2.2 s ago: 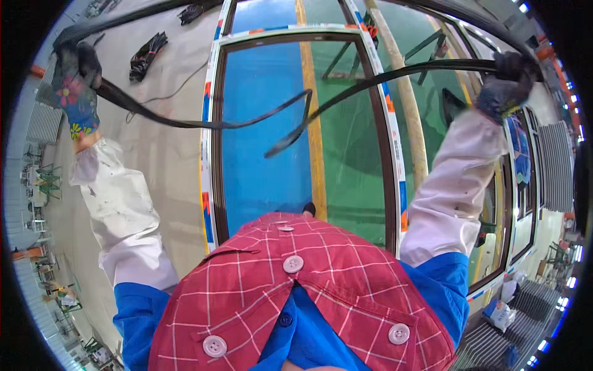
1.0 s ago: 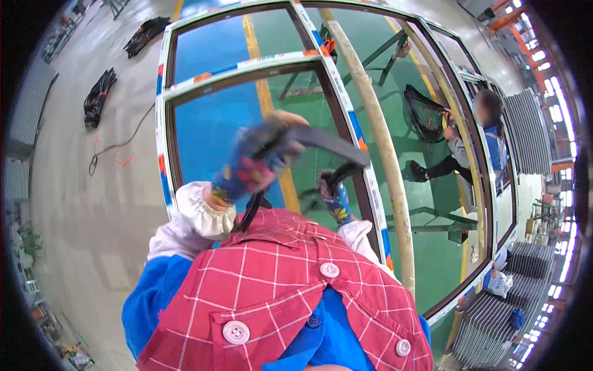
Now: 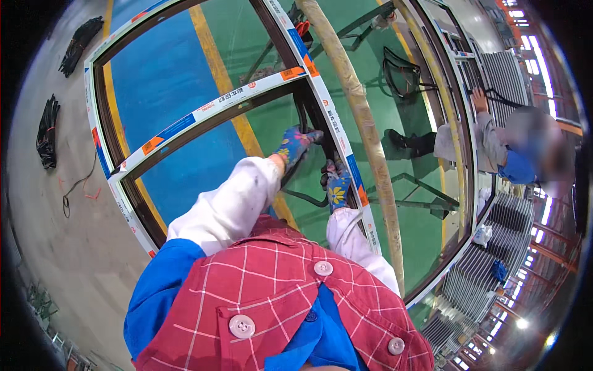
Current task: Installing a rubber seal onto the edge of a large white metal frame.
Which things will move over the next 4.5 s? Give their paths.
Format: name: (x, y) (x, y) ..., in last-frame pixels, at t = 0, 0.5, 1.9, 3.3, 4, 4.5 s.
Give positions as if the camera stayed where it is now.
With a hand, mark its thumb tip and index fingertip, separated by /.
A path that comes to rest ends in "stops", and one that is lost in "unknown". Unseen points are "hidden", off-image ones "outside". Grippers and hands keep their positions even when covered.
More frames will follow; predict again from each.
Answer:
long black rubber seal strip: (302, 107) (312, 117) (298, 94) (301, 96) (284, 104) (274, 96)
left hand: (315, 131)/(310, 136) (328, 136)/(325, 138) (291, 115)/(290, 102) (296, 106)/(296, 99) (281, 115)/(283, 130) (260, 112)/(257, 115)
right hand: (328, 164)/(330, 154) (331, 134)/(341, 125) (319, 110)/(333, 104) (314, 92)/(327, 89) (299, 83)/(286, 70) (294, 85)/(283, 70)

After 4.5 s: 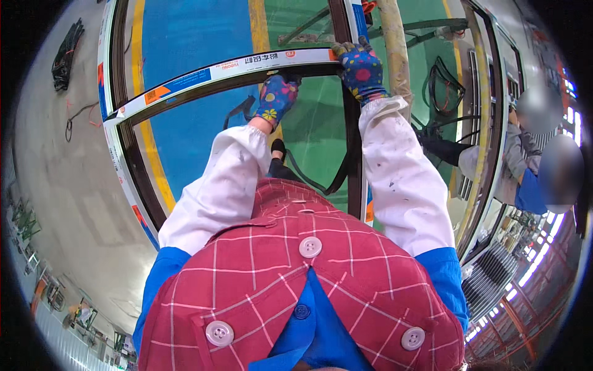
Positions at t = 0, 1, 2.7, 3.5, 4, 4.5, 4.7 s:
long black rubber seal strip: (315, 71) (301, 73) (185, 190) (138, 119) (149, 116) (154, 117) (155, 118)
left hand: (293, 82)/(289, 85) (291, 86)/(283, 90) (182, 210)/(168, 203) (155, 137)/(168, 136) (171, 109)/(179, 112) (176, 103)/(180, 102) (174, 103)/(178, 101)
right hand: (340, 67)/(334, 46) (319, 71)/(313, 50) (222, 163)/(194, 145) (189, 101)/(180, 94) (191, 103)/(187, 95) (180, 100)/(173, 76) (179, 97)/(172, 77)

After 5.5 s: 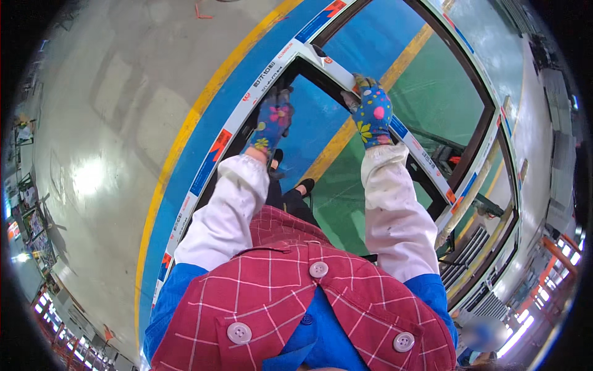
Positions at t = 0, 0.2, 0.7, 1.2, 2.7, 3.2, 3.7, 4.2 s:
long black rubber seal strip: (301, 67) (299, 65) (302, 71) (310, 73) (305, 76) (293, 84) (286, 97) (282, 91)
left hand: (285, 92)/(293, 92) (282, 93)/(290, 95) (291, 97)/(297, 98) (286, 97)/(298, 97) (293, 93)/(292, 86) (294, 102)/(290, 96) (285, 133)/(285, 129) (279, 107)/(283, 102)
right hand: (344, 97)/(355, 78) (340, 91)/(352, 75) (329, 84)/(343, 68) (324, 84)/(331, 54) (309, 63)/(319, 46) (288, 61)/(276, 56) (287, 62)/(274, 56) (297, 65)/(275, 51)

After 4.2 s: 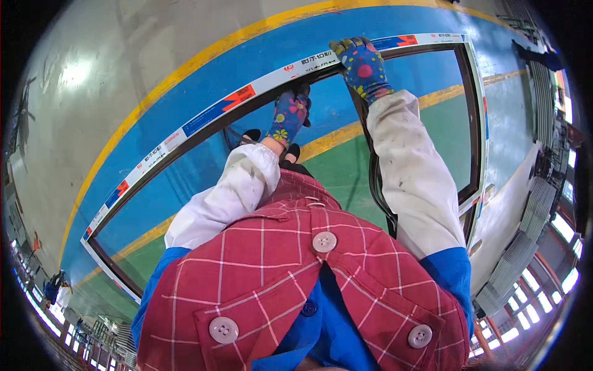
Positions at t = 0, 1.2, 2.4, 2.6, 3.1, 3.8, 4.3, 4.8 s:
long black rubber seal strip: (310, 80) (300, 83) (295, 83) (296, 80) (371, 157) (368, 167) (374, 169) (378, 175)
left hand: (305, 93)/(309, 91) (296, 100)/(294, 98) (293, 95)/(297, 96) (289, 108)/(292, 101) (329, 63)/(327, 48) (361, 178)/(363, 175) (375, 192)/(381, 190) (378, 197)/(385, 195)
right hand: (342, 66)/(331, 44) (330, 63)/(317, 45) (305, 72)/(299, 53) (306, 80)/(312, 55) (307, 210)/(312, 200) (378, 226)/(399, 224) (390, 214)/(410, 209) (393, 206)/(404, 201)

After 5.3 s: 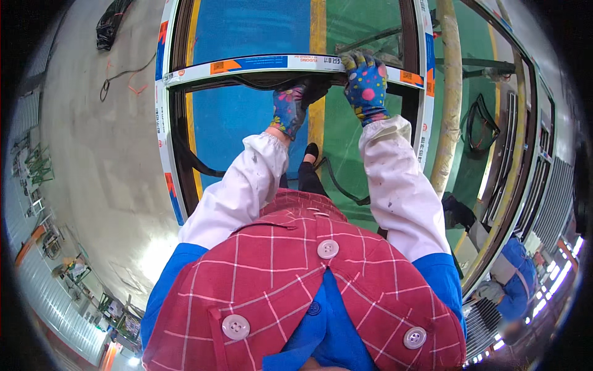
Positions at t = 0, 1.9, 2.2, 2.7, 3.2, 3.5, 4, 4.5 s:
long black rubber seal strip: (278, 84) (257, 79) (256, 79) (251, 79) (249, 80) (246, 78) (233, 81) (384, 191)
left hand: (315, 87)/(312, 75) (272, 98)/(279, 85) (273, 100)/(280, 87) (263, 105)/(270, 94) (266, 105)/(277, 99) (266, 103)/(278, 97) (264, 100)/(266, 82) (359, 192)/(367, 170)
right hand: (343, 75)/(342, 57) (291, 73)/(288, 53) (285, 74)/(284, 52) (283, 76)/(274, 52) (270, 74)/(266, 53) (260, 72)/(257, 54) (243, 75)/(242, 63) (333, 227)/(341, 221)

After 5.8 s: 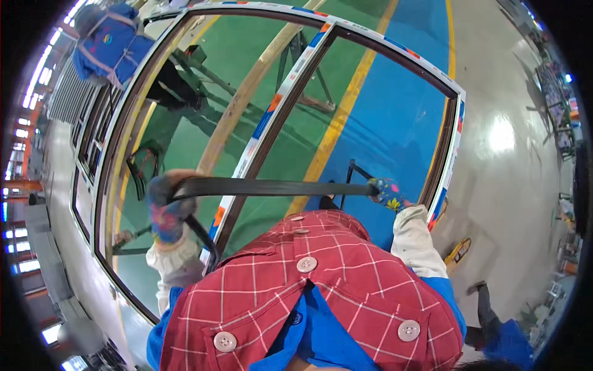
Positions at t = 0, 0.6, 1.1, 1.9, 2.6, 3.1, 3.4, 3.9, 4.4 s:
long black rubber seal strip: (273, 187) (417, 66) (434, 34) (447, 89) (444, 92) (439, 92) (435, 92) (442, 93) (444, 95)
left hand: (192, 190)/(195, 174) (395, 78)/(396, 67) outside (431, 96)/(430, 102) (441, 114)/(435, 115) (438, 116)/(435, 118) (434, 116)/(431, 118) (441, 115)/(437, 115) (441, 115)/(441, 119)
right hand: (374, 196)/(367, 191) (413, 91)/(412, 62) (446, 99)/(450, 87) (428, 130)/(436, 128) (433, 135)/(437, 136) (439, 132)/(450, 135) (438, 133)/(450, 137) (440, 131)/(449, 134) (442, 125)/(451, 133)

